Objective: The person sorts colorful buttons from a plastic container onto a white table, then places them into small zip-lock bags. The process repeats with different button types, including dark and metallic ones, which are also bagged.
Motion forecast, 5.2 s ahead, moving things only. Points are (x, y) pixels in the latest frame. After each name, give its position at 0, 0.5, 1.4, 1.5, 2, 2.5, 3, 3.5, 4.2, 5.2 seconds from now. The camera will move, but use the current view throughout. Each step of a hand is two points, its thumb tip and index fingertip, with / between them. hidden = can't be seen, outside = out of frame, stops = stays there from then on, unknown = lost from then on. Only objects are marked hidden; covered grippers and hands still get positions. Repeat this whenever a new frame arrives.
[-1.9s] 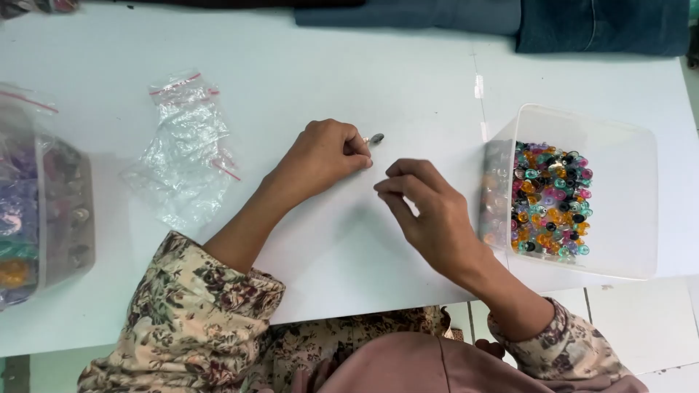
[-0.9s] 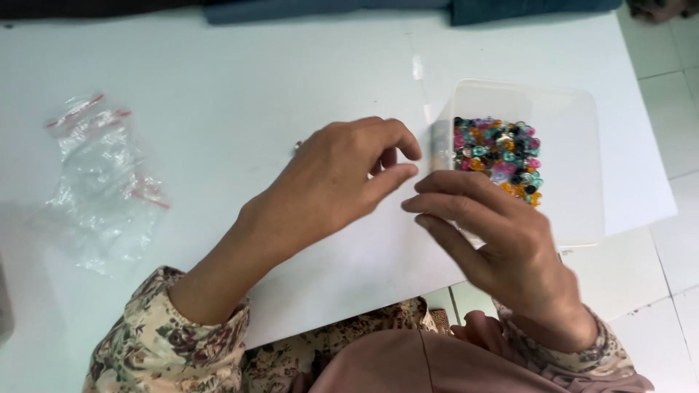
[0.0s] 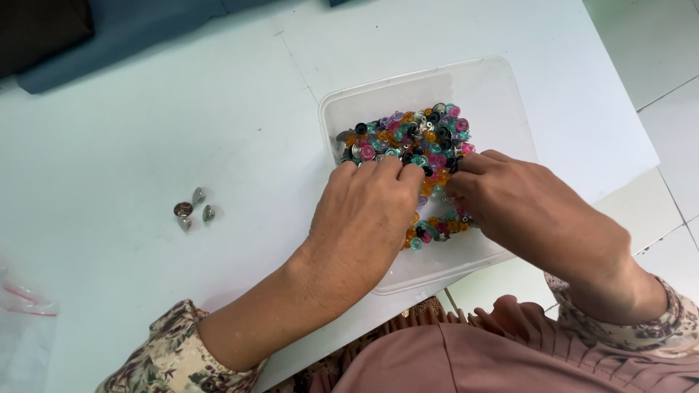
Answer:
metal shank button: hidden hidden hidden hidden hidden hidden (198, 263) (200, 242) hidden (200, 245)
left hand: (383, 206)/(402, 201) (387, 210)/(402, 218) (388, 151)/(400, 156) (384, 165)/(395, 170) (385, 151)/(406, 157) (405, 170)/(395, 167) (192, 268)/(192, 270) (193, 248)/(190, 240) (252, 217)/(256, 204) (380, 121)/(377, 137)
right hand: (485, 196)/(474, 210) (445, 180)/(446, 172) (472, 143)/(474, 129) (470, 143)/(471, 129) (466, 140)/(462, 129) (470, 136)/(463, 122) (261, 312)/(238, 308) (225, 236)/(210, 229) (297, 290)/(269, 274) (422, 139)/(408, 129)

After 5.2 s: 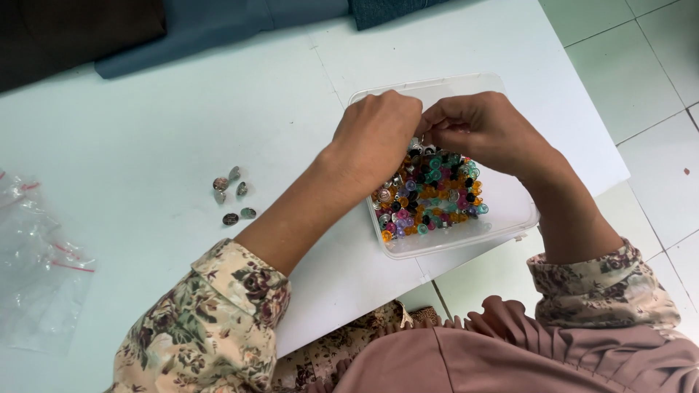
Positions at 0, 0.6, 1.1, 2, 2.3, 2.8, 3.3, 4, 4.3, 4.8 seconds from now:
metal shank button: hidden (434, 105) (438, 101) (261, 230) (257, 241) stops
left hand: (394, 125)/(391, 138) (380, 145)/(392, 147) (392, 136)/(411, 132) (238, 245)/(239, 243) (245, 258)/(233, 243) (385, 192)/(388, 178) (368, 154)/(381, 168) (373, 167)/(384, 176) (378, 161)/(390, 170) (423, 166)/(397, 155)
right hand: (430, 140)/(418, 132) (445, 107)/(434, 95) (441, 104)/(432, 93) (262, 240)/(244, 230) (260, 249)/(236, 238) (425, 175)/(408, 165) (445, 186)/(424, 186) (444, 158)/(420, 153) (439, 196)/(426, 184) (429, 154)/(428, 160)

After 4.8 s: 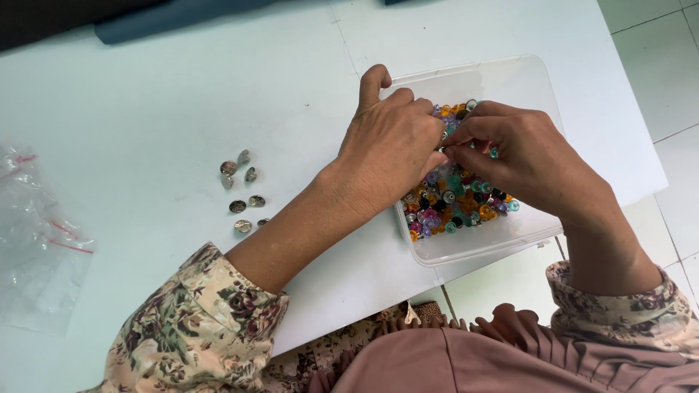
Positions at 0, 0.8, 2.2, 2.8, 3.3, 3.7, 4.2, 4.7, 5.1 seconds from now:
small clear zip-lock bag: (49, 286) (49, 286) (49, 286) (49, 286) (40, 292) (109, 335) (129, 331) (108, 201) (151, 162)
left hand: (447, 162)/(420, 147) (426, 129)/(412, 139) (247, 255)/(246, 250) (210, 265)/(207, 249) (71, 309)/(35, 296) (46, 309)/(28, 292) (65, 311)/(56, 286) (120, 200)/(135, 190) (170, 154)/(160, 162)
right hand: (456, 149)/(454, 156) (428, 169)/(426, 159) (276, 248)/(280, 245) (233, 252)/(229, 243) (103, 280)/(90, 268) (170, 328)/(161, 313) (147, 290)/(153, 280) (173, 173)/(167, 171) (198, 155)/(179, 136)

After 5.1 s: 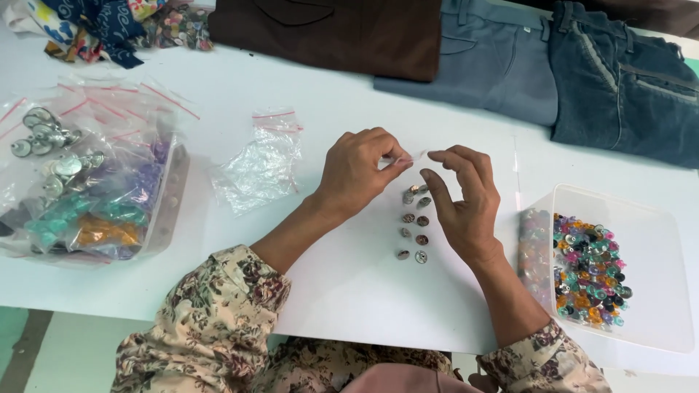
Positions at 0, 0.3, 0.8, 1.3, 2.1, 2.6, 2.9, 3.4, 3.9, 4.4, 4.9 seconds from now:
small clear zip-lock bag: (402, 162) (409, 173) (405, 173) (408, 177) (397, 181) (387, 164) (390, 169) (394, 175) (394, 176) (396, 182) (390, 169)
metal shank button: (413, 190) (413, 190) (413, 190) (413, 190) (413, 190) (413, 190) (410, 190) (423, 173) (424, 172) (419, 177) hidden
left hand: (405, 162)/(399, 164) (408, 178)/(402, 177) (406, 176)/(395, 178) (415, 191)/(417, 156) (417, 207)/(419, 170) (397, 188)/(397, 151) (400, 194)/(402, 155) (402, 199)/(406, 159) (405, 199)/(409, 162) (409, 208)/(413, 169) (398, 194)/(401, 154)
right hand: (429, 170)/(434, 155) (418, 184)/(424, 173) (405, 195)/(412, 184) (410, 191)/(413, 189) (409, 200)/(406, 172) (424, 184)/(421, 170) (414, 195)/(414, 187) (430, 175)/(427, 168) (428, 177)/(425, 167) (423, 182)/(421, 170) (436, 180)/(434, 171)

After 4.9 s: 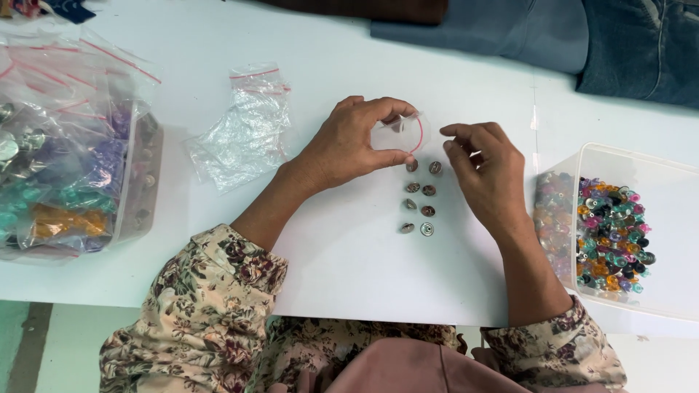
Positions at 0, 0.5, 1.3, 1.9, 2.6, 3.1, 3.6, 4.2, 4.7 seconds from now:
small clear zip-lock bag: (399, 133) (401, 137) (404, 146) (402, 143) (400, 141) (395, 135) (403, 152) (395, 135) (398, 141)
metal shank button: (435, 167) (435, 158) (442, 141) hidden hidden hidden hidden hidden hidden
metal shank button: (412, 187) (412, 187) (412, 187) (412, 187) (412, 187) (412, 187) (412, 187) (412, 187) (428, 155)
metal shank button: (428, 190) (428, 190) (428, 190) (428, 190) (428, 190) (425, 186) (443, 146) hidden hidden
left hand: (409, 162)/(411, 114) (411, 164)/(413, 120) (417, 172)/(421, 129) (413, 170)/(417, 126) (412, 168)/(416, 124) (400, 164)/(402, 120) (407, 180)/(413, 135) (400, 166)/(404, 119) (403, 171)/(406, 126)
right hand: (452, 143)/(449, 133) (442, 163)/(432, 152) (450, 142)/(440, 133) (420, 168)/(428, 160) (437, 142)/(438, 129) (427, 191)/(426, 170) (442, 151)/(447, 144) (429, 168)/(427, 151) (432, 163)/(431, 152)

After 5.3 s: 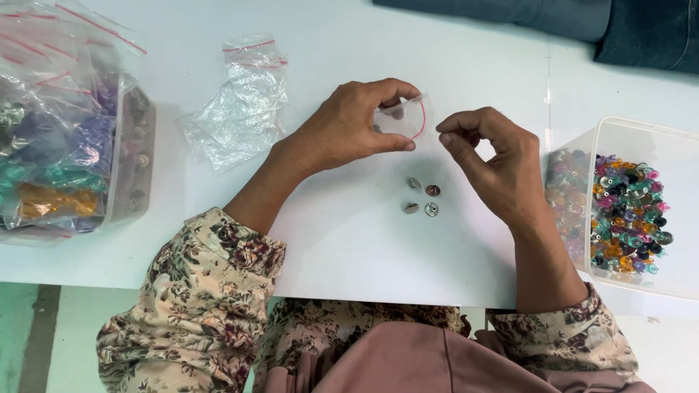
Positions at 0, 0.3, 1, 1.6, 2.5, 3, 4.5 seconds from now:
small clear zip-lock bag: (403, 118) (398, 111) (409, 132) (393, 108) (408, 141) (390, 108) (391, 119)
metal shank button: (414, 183) (414, 184) (443, 130) hidden hidden hidden hidden
metal shank button: (433, 190) (433, 190) (433, 190) (433, 190) (437, 142) hidden hidden
left hand: (408, 148)/(412, 99) (407, 142)/(411, 93) (414, 165)/(420, 117) (403, 138)/(407, 90) (414, 172)/(423, 126) (398, 140)/(398, 89) (400, 152)/(401, 102)
right hand: (442, 136)/(443, 128) (413, 196)/(414, 180) (440, 140)/(447, 129) (427, 173)/(425, 157) (442, 145)/(440, 134) (413, 219)/(407, 197) (434, 205)/(428, 205)

